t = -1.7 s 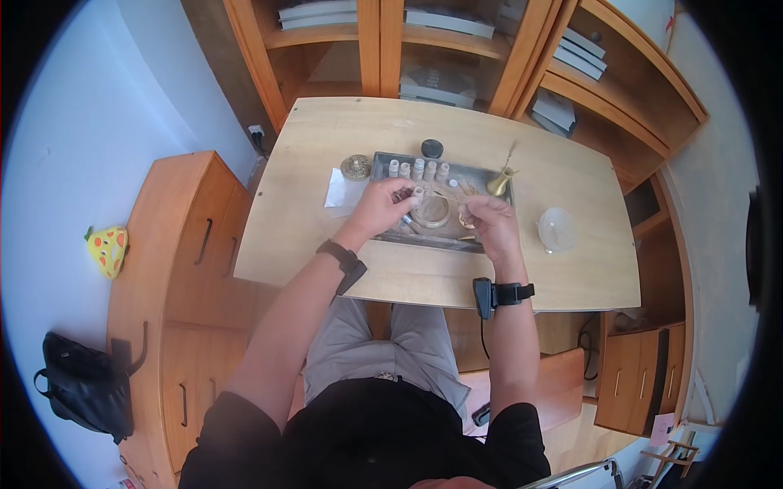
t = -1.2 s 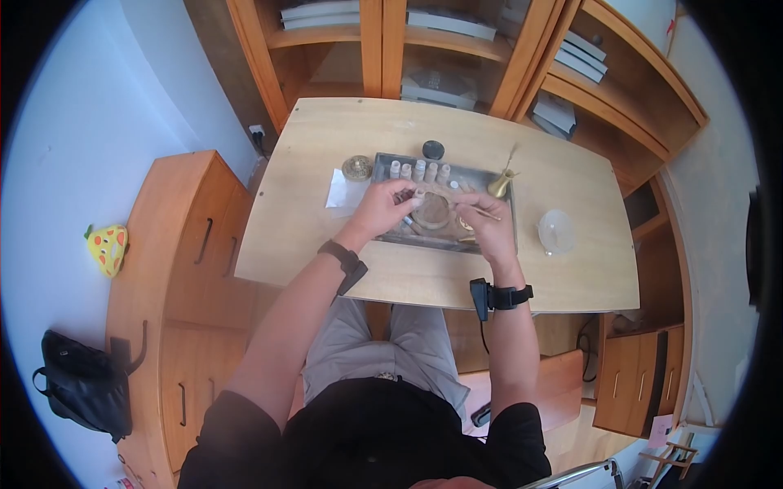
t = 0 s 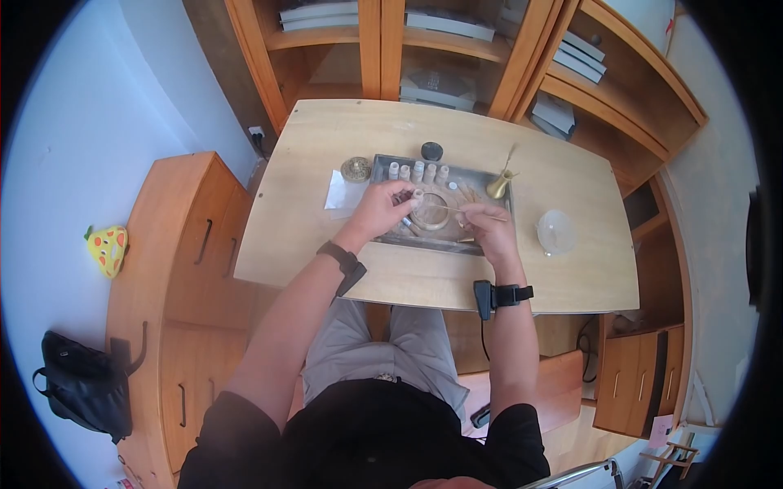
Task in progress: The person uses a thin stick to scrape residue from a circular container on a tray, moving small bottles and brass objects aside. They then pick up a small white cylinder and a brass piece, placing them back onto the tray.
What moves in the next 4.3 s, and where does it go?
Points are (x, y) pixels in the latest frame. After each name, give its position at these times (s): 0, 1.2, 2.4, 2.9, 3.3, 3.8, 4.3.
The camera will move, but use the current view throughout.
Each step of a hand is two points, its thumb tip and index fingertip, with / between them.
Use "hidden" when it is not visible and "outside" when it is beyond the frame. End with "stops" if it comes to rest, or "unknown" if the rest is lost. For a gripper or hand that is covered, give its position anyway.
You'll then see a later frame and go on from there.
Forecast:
thin brass spoon stick: (465, 213) (473, 224) (471, 212) (470, 216) (468, 220) (474, 206) (472, 227)
right hand: (468, 213)/(461, 207) (460, 226)/(453, 222) (458, 210)/(451, 202) (456, 215)/(451, 210) (457, 221)/(449, 216) (466, 207)/(460, 198) (462, 224)/(457, 219)

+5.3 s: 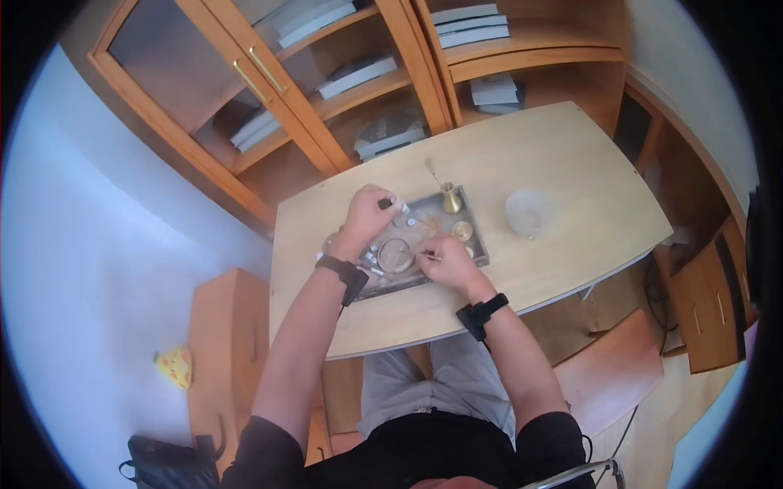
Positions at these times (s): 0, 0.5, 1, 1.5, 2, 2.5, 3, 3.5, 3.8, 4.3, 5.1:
small open glass vial of powder: hidden hidden (386, 208) (374, 231) (379, 221) (389, 221) (400, 229) stops
thin brass spoon stick: (425, 254) (426, 253) (426, 253) (423, 253) (424, 254) (424, 253) (423, 251) (428, 247) (426, 244) (434, 236) (437, 234)
left hand: (396, 206)/(392, 200) (397, 218)/(391, 208) (389, 215)/(383, 207) (379, 240)/(374, 235) (382, 225)/(378, 221) (391, 223)/(389, 216) (370, 260)/(366, 255) (364, 268)/(362, 265) stops
right hand: (422, 257)/(417, 253) (424, 256)/(418, 251) (423, 256)/(418, 250) (418, 256)/(416, 252) (419, 255)/(416, 251) (420, 255)/(417, 252) (418, 254)/(416, 250) (417, 250)/(418, 248) (420, 243)/(418, 247) (433, 240)/(430, 227) (435, 240)/(439, 236)

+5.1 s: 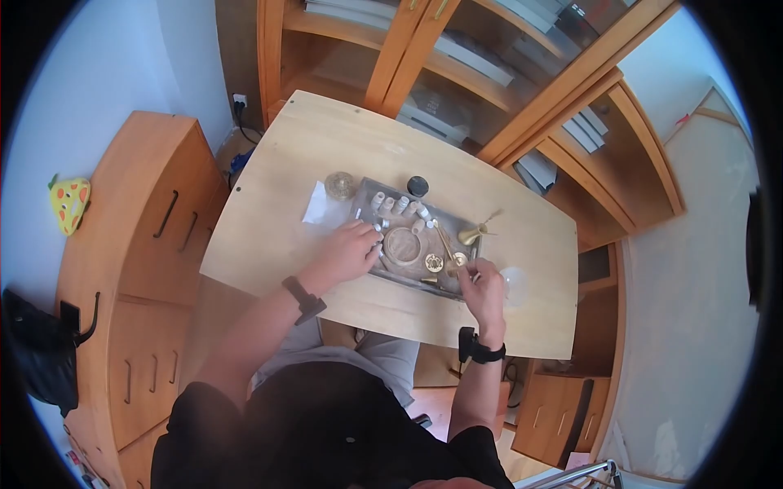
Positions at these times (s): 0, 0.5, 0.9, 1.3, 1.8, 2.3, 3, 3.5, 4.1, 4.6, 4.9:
thin brass spoon stick: (464, 268) (410, 247) (403, 240) (405, 243) (405, 250) (414, 239) (404, 246) (416, 239) (413, 242) stops
right hand: (459, 271)/(463, 270) (410, 247)/(411, 245) (403, 241)/(404, 239) (404, 245)/(405, 242) (408, 252)/(409, 249) (416, 240)/(419, 239) (403, 248)/(404, 246) (418, 241)/(420, 239) (410, 240)/(412, 239) (415, 244)/(414, 239) (414, 246)/(411, 240)

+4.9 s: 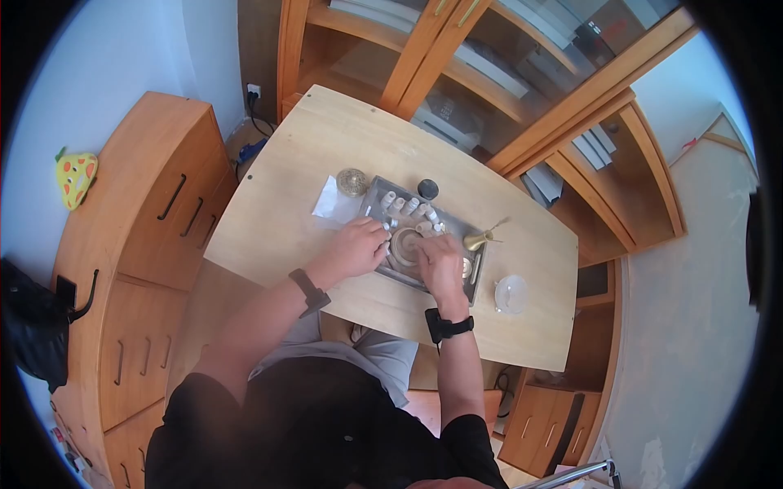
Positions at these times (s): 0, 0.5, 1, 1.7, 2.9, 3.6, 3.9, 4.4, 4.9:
thin brass spoon stick: (418, 248) (426, 247) (425, 247) (423, 249) (412, 245) (423, 242) (422, 250) (453, 248) (454, 250)
right hand: (422, 247)/(420, 241) (429, 246)/(429, 246) (432, 242)/(429, 251) (428, 246)/(431, 243) (413, 243)/(414, 243) (426, 244)/(427, 240) (424, 248)/(428, 247) (452, 251)/(453, 261) (459, 259)/(458, 266)

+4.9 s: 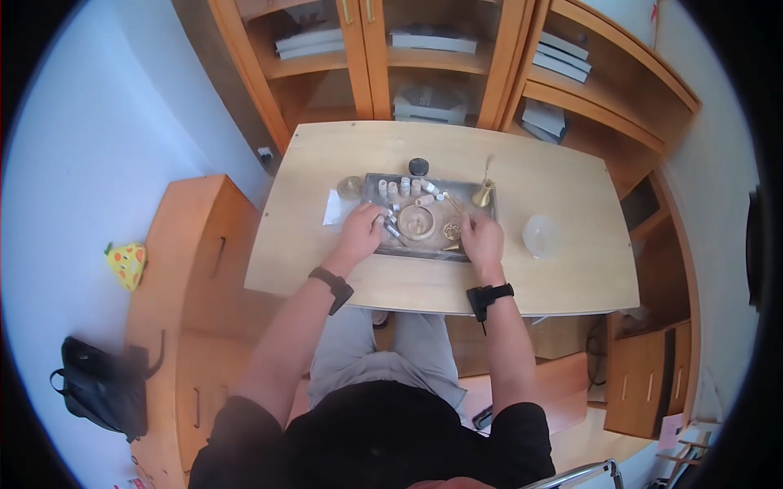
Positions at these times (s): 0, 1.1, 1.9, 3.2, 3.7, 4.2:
thin brass spoon stick: (458, 209) (458, 211) (462, 213) (438, 220) stops
left hand: (379, 220)/(385, 215) (380, 227)/(388, 221) (386, 226)/(389, 218) (402, 218)/(401, 214) (399, 219)/(396, 217) (404, 223)/(402, 221)
right hand: (464, 215)/(469, 224) (467, 220)/(469, 220) (469, 223)/(471, 222) (438, 223)/(441, 222) stops

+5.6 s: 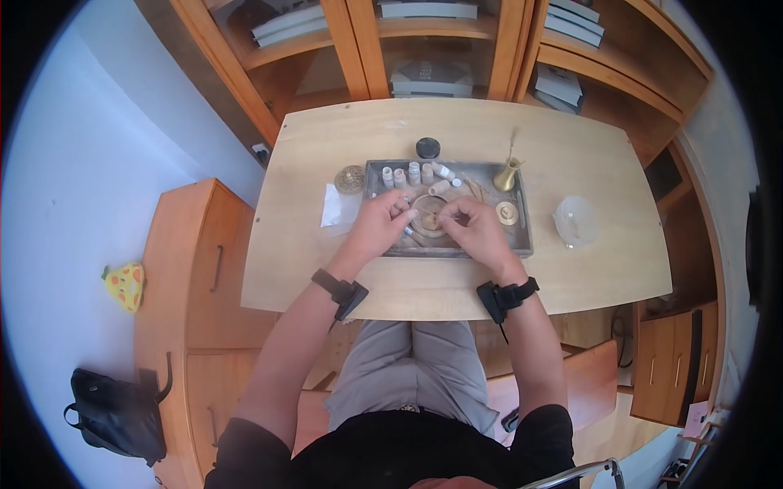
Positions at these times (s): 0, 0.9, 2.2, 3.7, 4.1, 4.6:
thin brass spoon stick: (438, 216) (436, 216) (436, 214) (477, 184) (482, 190) (482, 194)
right hand: (441, 218)/(444, 219) (441, 222)/(444, 222) (443, 218)/(440, 210) (485, 191)/(485, 189) (492, 187)/(492, 181) (490, 208)/(494, 200)

